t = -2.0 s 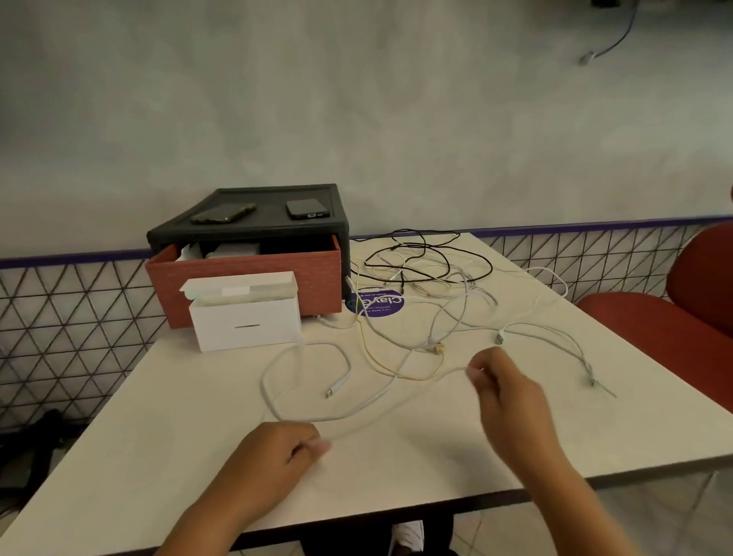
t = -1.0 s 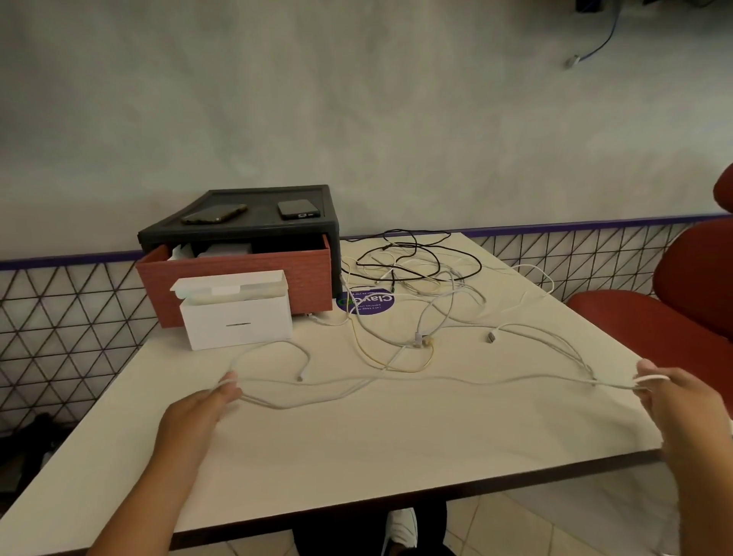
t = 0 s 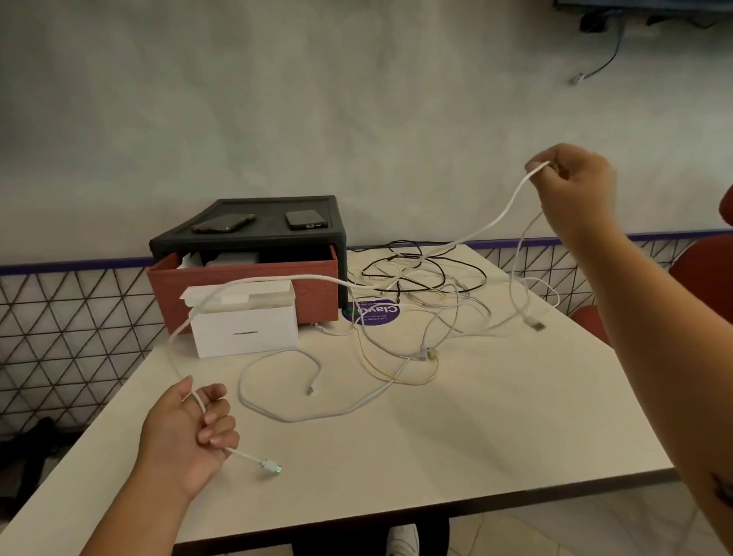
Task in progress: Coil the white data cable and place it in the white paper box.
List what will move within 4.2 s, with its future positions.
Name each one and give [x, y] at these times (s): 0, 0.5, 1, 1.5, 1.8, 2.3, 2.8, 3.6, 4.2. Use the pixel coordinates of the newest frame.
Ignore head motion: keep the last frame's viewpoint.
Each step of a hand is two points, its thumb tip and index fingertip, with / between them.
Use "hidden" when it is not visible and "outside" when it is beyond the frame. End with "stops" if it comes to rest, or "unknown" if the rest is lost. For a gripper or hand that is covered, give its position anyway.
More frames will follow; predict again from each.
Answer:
white data cable: [407, 271] [389, 276] [411, 360] [331, 301] [367, 361] [327, 451] [383, 433] [371, 427] [365, 414]
left hand: [197, 377]/[221, 394] [219, 377]/[222, 394] [264, 351]/[271, 391] [252, 327]/[249, 358] [249, 336]/[252, 347] [327, 371]/[331, 398] [349, 392]/[368, 425] [356, 374]/[368, 386] [323, 384]/[347, 367]
right hand: [535, 164]/[520, 163] [502, 242]/[509, 252] [372, 330]/[354, 282] [347, 310]/[358, 319] [371, 356]/[368, 365] [327, 453]/[339, 460] [362, 386]/[360, 410] [382, 352]/[381, 387] [372, 351]/[373, 384]

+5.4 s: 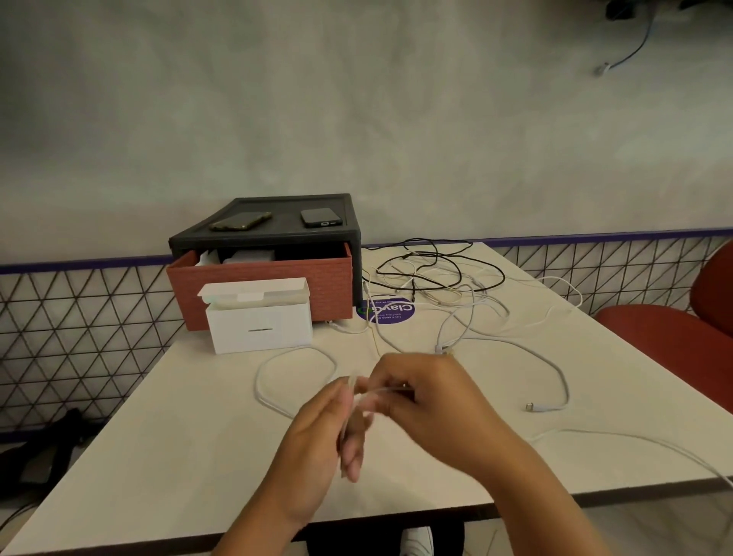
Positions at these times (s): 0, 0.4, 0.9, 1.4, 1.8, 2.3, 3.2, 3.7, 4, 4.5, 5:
white data cable: [372, 392] [385, 401] [367, 371] [350, 374] [332, 361] [355, 358] [364, 364] [358, 351] [357, 383] [356, 378] [315, 364]
left hand: [359, 376]/[378, 398] [330, 356]/[337, 409] [344, 365]/[335, 409] [260, 373]/[294, 360] [323, 342]/[329, 316] [363, 359]/[372, 324] [326, 345]/[350, 337] [333, 358]/[348, 368] [317, 352]/[318, 372] [315, 349]/[317, 361] [316, 344]/[327, 310]
right hand: [358, 394]/[364, 394] [385, 379]/[376, 396] [390, 381]/[385, 393] [393, 370]/[393, 388] [367, 416]/[368, 414] [366, 398]/[368, 396] [357, 355]/[349, 313] [376, 371]/[356, 366] [373, 347]/[370, 356] [413, 342]/[416, 357] [346, 431]/[325, 429]

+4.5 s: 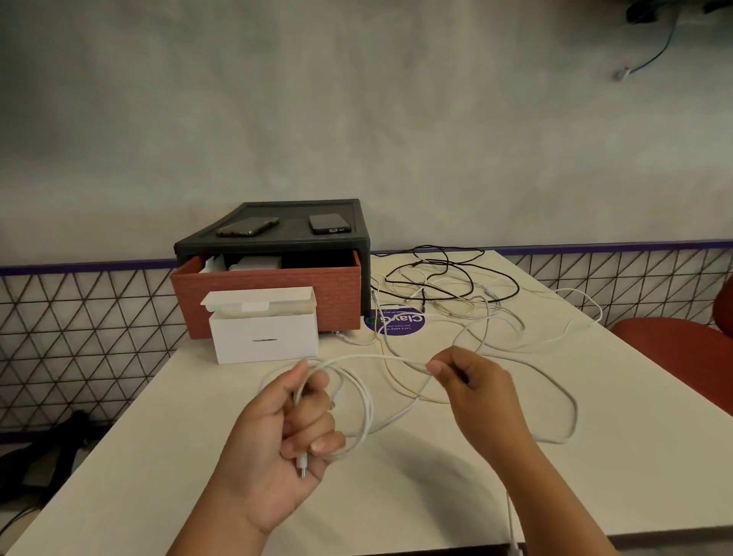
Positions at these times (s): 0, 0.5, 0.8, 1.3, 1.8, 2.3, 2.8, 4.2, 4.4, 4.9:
white data cable: [365, 404] [320, 386] [341, 381] [370, 418] [390, 417] [378, 403] [362, 422] [350, 400] [347, 392] [368, 408]
left hand: [321, 377]/[323, 386] [323, 365]/[335, 327] [358, 391]/[368, 355] [354, 404]/[336, 453] [336, 378]/[335, 439] [333, 376]/[336, 441] [328, 383]/[340, 413] [311, 378]/[326, 404] [321, 366]/[329, 392] [355, 418]/[369, 423]
right hand: [427, 361]/[430, 379] [354, 461]/[331, 457] [357, 477]/[353, 491] [430, 378]/[432, 399] [415, 376]/[402, 384] [361, 441]/[338, 406] [449, 425]/[403, 443] [381, 427]/[388, 433] [383, 409]/[392, 420] [373, 420]/[378, 419]

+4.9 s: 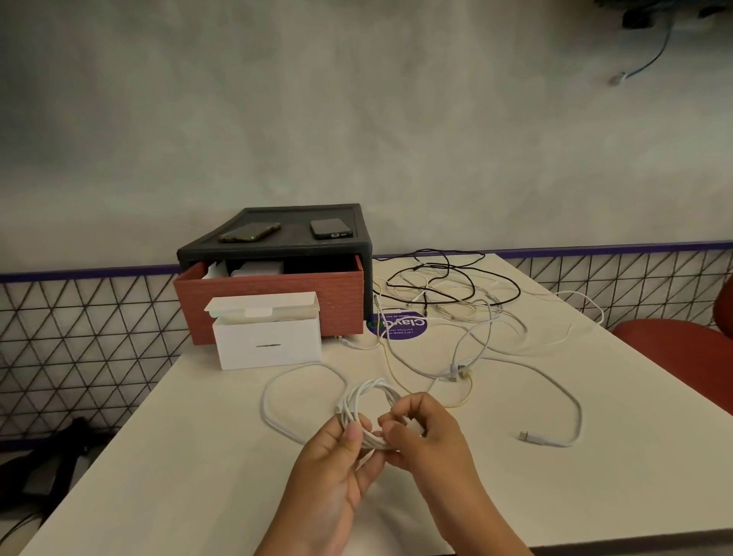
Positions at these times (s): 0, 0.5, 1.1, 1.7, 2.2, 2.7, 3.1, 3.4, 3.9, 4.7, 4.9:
white data cable: [372, 413] [404, 463] [412, 456] stops
white paper box: [267, 332] [267, 332] [267, 332] [267, 332] [267, 332] [267, 332] [262, 332] [260, 312] [270, 396] [284, 446] [287, 444]
left hand: [361, 423]/[376, 428] [399, 448]/[392, 407] [414, 457]/[393, 402] [411, 460]/[395, 406] [344, 403]/[333, 375] [253, 341]/[235, 322] [246, 334]/[227, 315] [237, 322]/[214, 287] [243, 395]/[203, 333] [239, 421]/[210, 376] [233, 424]/[211, 375]
right hand: [379, 425]/[384, 423] [425, 438]/[413, 435] [435, 423]/[414, 400] [448, 415]/[431, 393] [426, 368]/[413, 353] [327, 330]/[333, 313] [305, 330]/[307, 330] [308, 308]/[310, 300] [347, 402]/[343, 378] [432, 424]/[437, 398] [423, 433]/[428, 419]

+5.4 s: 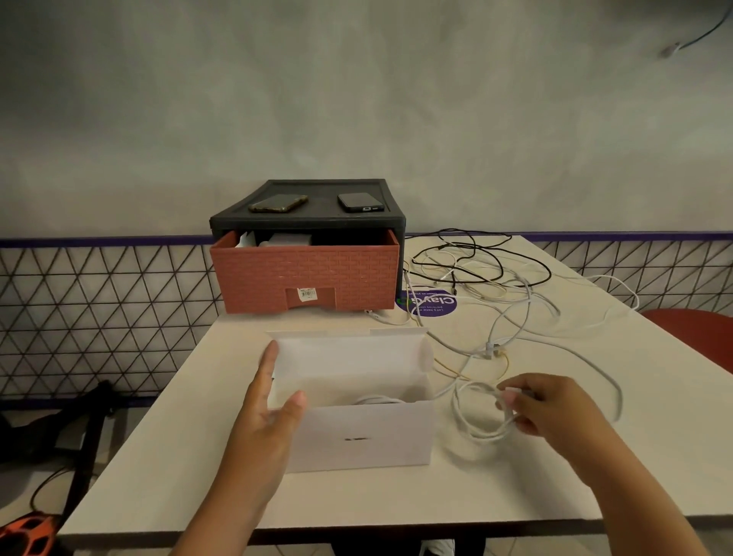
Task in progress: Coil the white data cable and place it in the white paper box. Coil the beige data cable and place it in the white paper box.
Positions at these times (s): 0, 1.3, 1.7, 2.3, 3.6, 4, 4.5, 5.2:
white data cable: [482, 409] hidden hidden [307, 289] [307, 289] [307, 289] hidden hidden
white paper box: [354, 405] [385, 427] [378, 426] [369, 402] [314, 303] [316, 299] [327, 301] [327, 301]
beige data cable: [443, 367] [443, 367] [443, 367] [443, 367] [427, 339] [455, 308] [442, 351] [485, 255]
left hand: [307, 387]/[284, 333] [341, 387]/[314, 337] [336, 388]/[313, 338] [326, 412]/[298, 344] [291, 312]/[267, 270] [300, 330]/[289, 299] [421, 298]/[430, 297] [385, 146]/[406, 143]
right hand: [504, 394]/[495, 401] [347, 383]/[337, 389] [362, 378]/[343, 387] [403, 365]/[384, 362] [449, 356]/[431, 343] [472, 322]/[461, 317] [468, 396]/[458, 394] [622, 357]/[613, 355]

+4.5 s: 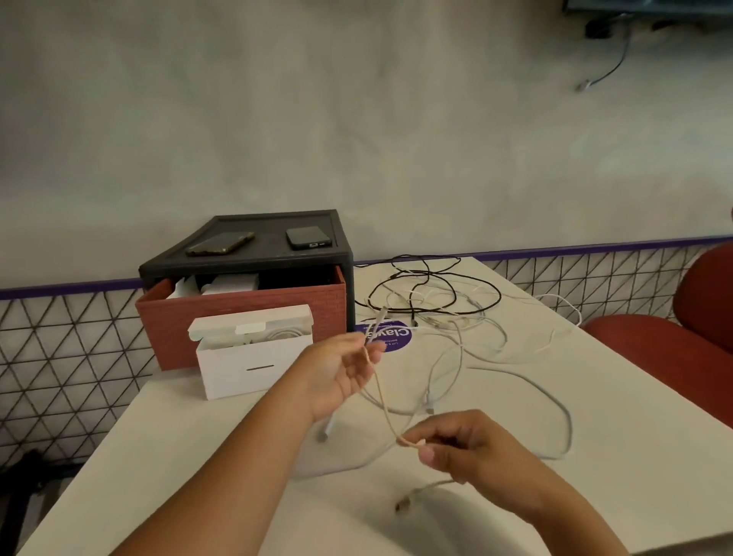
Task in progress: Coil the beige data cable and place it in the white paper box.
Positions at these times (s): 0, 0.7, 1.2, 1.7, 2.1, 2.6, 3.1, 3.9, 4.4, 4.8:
beige data cable: [384, 405] [433, 297] [487, 350] [428, 410] [434, 423] [395, 504] outside outside outside [333, 483]
left hand: [365, 342]/[375, 339] [312, 192]/[331, 189] [266, 269]/[288, 273] [164, 339]/[177, 338] [131, 381]/[128, 385] [219, 342]/[246, 393] [419, 408]/[377, 447] [321, 381]/[368, 410] [279, 388]/[275, 407] [206, 352]/[251, 335]
right hand: [410, 455]/[399, 456] [563, 388]/[554, 388] [707, 384]/[705, 384] [677, 394]/[660, 387] [719, 382]/[704, 376] [587, 327]/[571, 321] [368, 361]/[344, 342] [326, 467]/[314, 458] [349, 408]/[324, 396] [364, 449]/[339, 426]

